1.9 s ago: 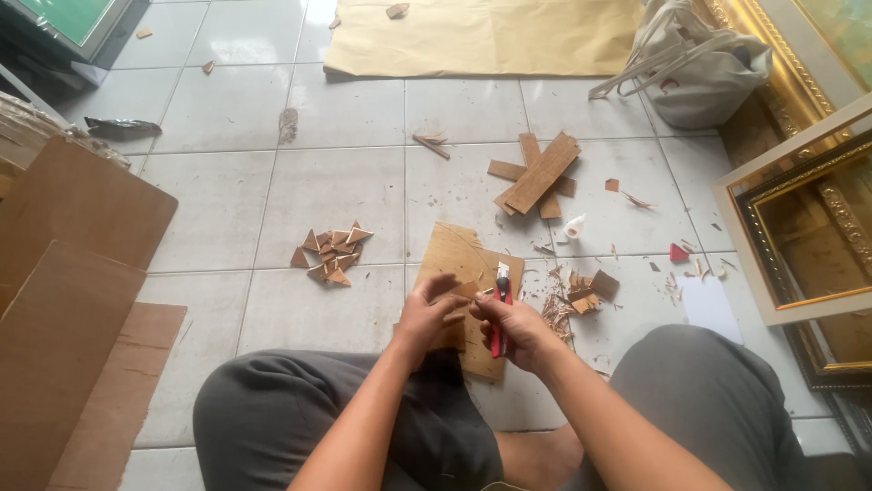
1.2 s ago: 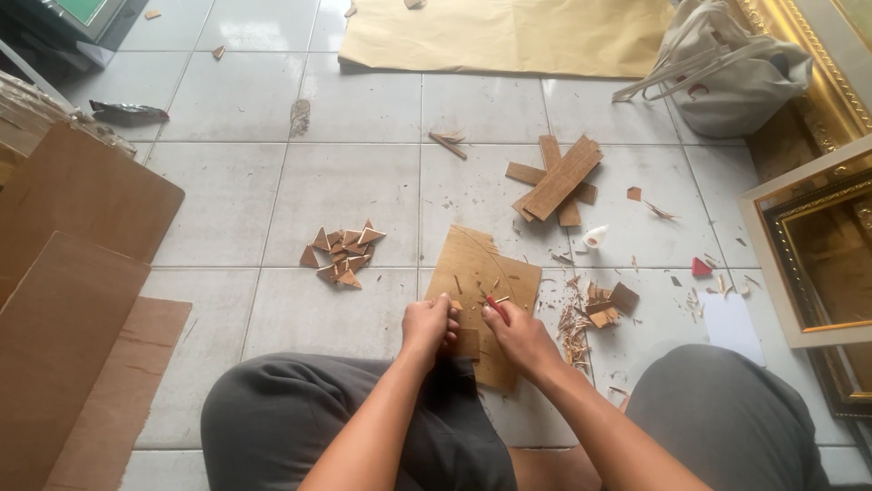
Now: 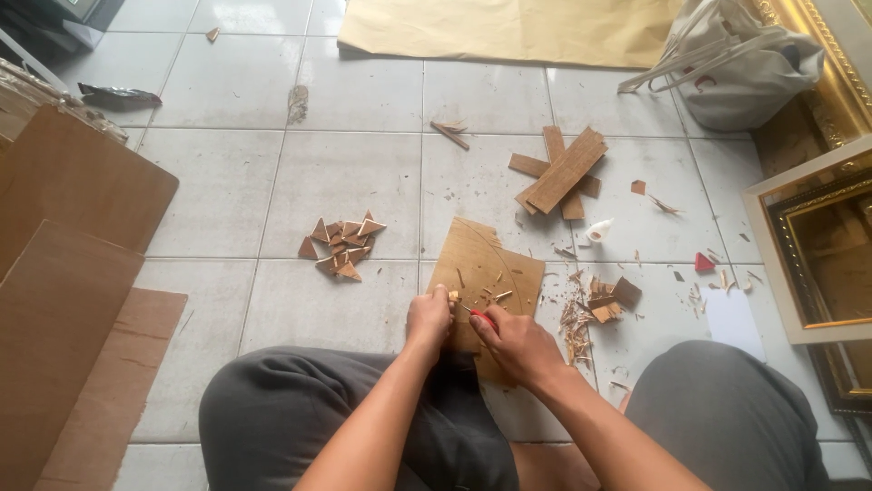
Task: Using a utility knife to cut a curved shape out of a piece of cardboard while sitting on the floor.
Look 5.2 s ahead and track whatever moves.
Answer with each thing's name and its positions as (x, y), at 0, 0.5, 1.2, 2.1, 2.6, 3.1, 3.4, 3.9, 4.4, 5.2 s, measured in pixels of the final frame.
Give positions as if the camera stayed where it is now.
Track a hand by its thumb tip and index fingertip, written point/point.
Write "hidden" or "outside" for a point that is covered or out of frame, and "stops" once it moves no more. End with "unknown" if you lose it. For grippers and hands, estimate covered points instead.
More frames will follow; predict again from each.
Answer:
red utility knife: (480, 316) (485, 314) (480, 319) (473, 310) (480, 312) (480, 314) (505, 316) (533, 302) (531, 302) (506, 332)
small triangular wood piece: (452, 296) (455, 297) (455, 299) (455, 297) (457, 297) (464, 307) (467, 305) (499, 317) (489, 306) (473, 312)
left hand: (441, 291)/(454, 310) (445, 296)/(459, 308) (447, 298)/(457, 310) (454, 298)/(461, 312) (454, 299)/(461, 311) (456, 308)/(458, 318) (458, 302)/(459, 329) (508, 317)/(491, 330) (494, 318)/(489, 314) (463, 302)/(472, 323)
right hand: (475, 320)/(483, 330) (479, 316)/(488, 332) (473, 322)/(490, 335) (469, 313)/(486, 327) (477, 313)/(494, 328) (472, 316)/(491, 328) (500, 331)/(506, 344) (510, 317)/(513, 320) (504, 314)/(507, 308) (499, 333)/(516, 359)

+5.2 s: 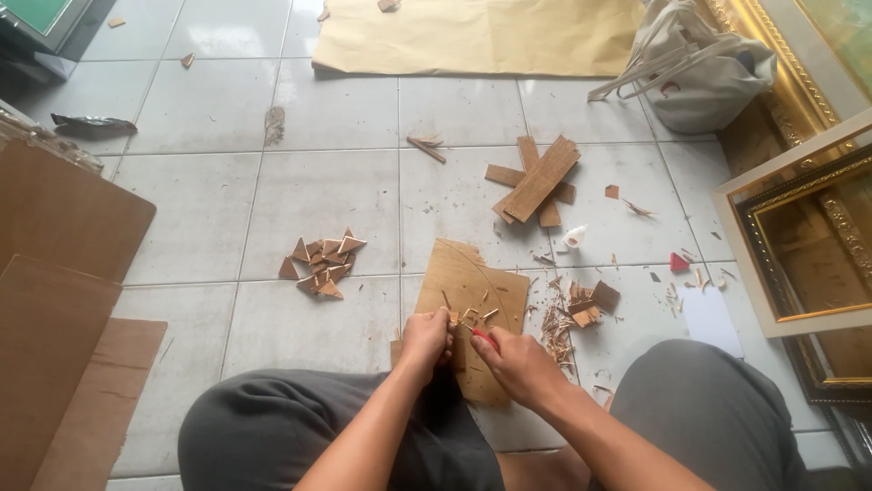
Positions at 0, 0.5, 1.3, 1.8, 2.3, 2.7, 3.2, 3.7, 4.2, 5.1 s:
red utility knife: (484, 337) (481, 340) (484, 336) (478, 335) (475, 336) (474, 337) (471, 325) (475, 334) (471, 327) (508, 306)
left hand: (442, 309)/(451, 330) (443, 311)/(453, 329) (443, 311)/(453, 326) (443, 311)/(453, 326) (445, 313)/(451, 324) (444, 312)/(451, 324) (445, 312)/(454, 324) (445, 311)/(453, 326) (445, 312)/(455, 325) (468, 310)/(473, 328)
right hand: (477, 338)/(494, 363) (474, 341)/(493, 363) (476, 336)/(494, 354) (471, 337)/(492, 356) (472, 335)/(487, 356) (469, 339)/(485, 355) (468, 328)/(485, 346) (468, 334)/(483, 356) (468, 326)/(485, 345) (481, 327)/(482, 322)

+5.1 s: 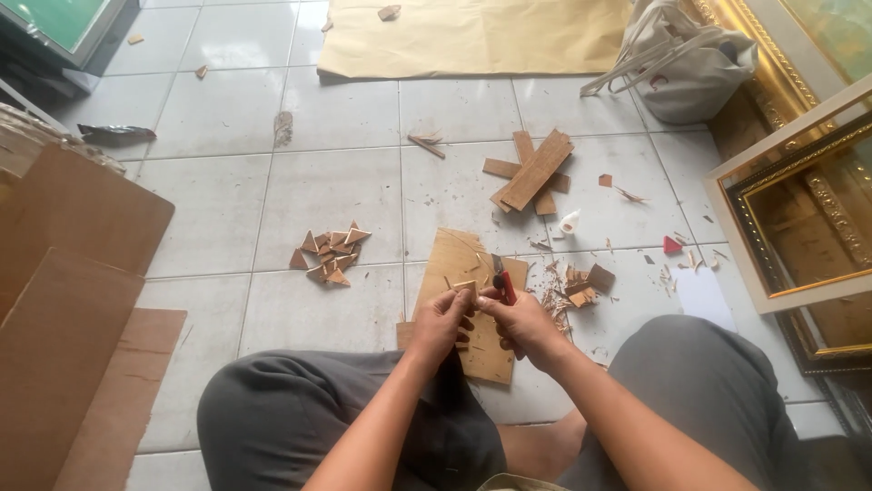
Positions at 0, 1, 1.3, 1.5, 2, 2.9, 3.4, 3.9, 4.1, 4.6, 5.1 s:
red utility knife: (504, 285) (506, 297) (508, 297) (516, 287) (532, 278) (486, 287) (473, 291) (476, 305) (488, 318) (495, 283) (499, 271)
small triangular wood piece: (463, 291) (365, 264) stops
rectangular brown wood strip: (431, 336) (445, 330) (445, 325) (427, 294) (511, 329) (461, 284) (460, 285) (459, 285) (459, 286) (463, 318) (467, 301)
left hand: (467, 291)/(473, 309) (441, 338)/(434, 315) (439, 353)/(422, 322) (424, 299)/(418, 295) (504, 333)/(501, 332) (458, 304)/(456, 295) (462, 301)/(452, 300) (456, 300)/(446, 298) (454, 299)/(444, 297) (453, 318)/(456, 308) (458, 300)/(460, 288)
right hand: (479, 305)/(480, 301) (499, 318)/(506, 302) (499, 318)/(505, 302) (509, 305)/(508, 293) (531, 309)/(520, 292) (473, 290)/(483, 311) (468, 295)/(482, 309) (474, 310)/(488, 329) (483, 324)/(498, 339) (481, 316)/(480, 300) (482, 295)/(486, 293)

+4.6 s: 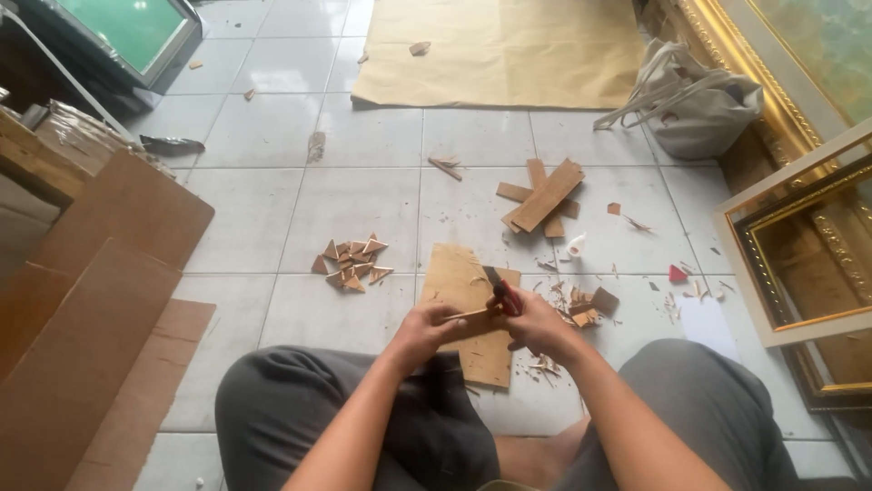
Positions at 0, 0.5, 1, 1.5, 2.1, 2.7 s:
red utility knife: (503, 292) (508, 282) (523, 271) (493, 291) (499, 291) (485, 296)
rectangular brown wood strip: (470, 323) (476, 307) (454, 305) (454, 290) (464, 304) (464, 299)
left hand: (461, 323)/(465, 315) (467, 305)/(470, 295) (446, 303)/(454, 285) (452, 294)/(443, 291) (448, 327)/(436, 284) (469, 315)/(459, 310)
right hand: (488, 321)/(488, 307) (490, 303)/(495, 302) (504, 282)/(510, 276) (469, 306)/(480, 302) (492, 296)/(491, 298) (481, 301)/(494, 314)

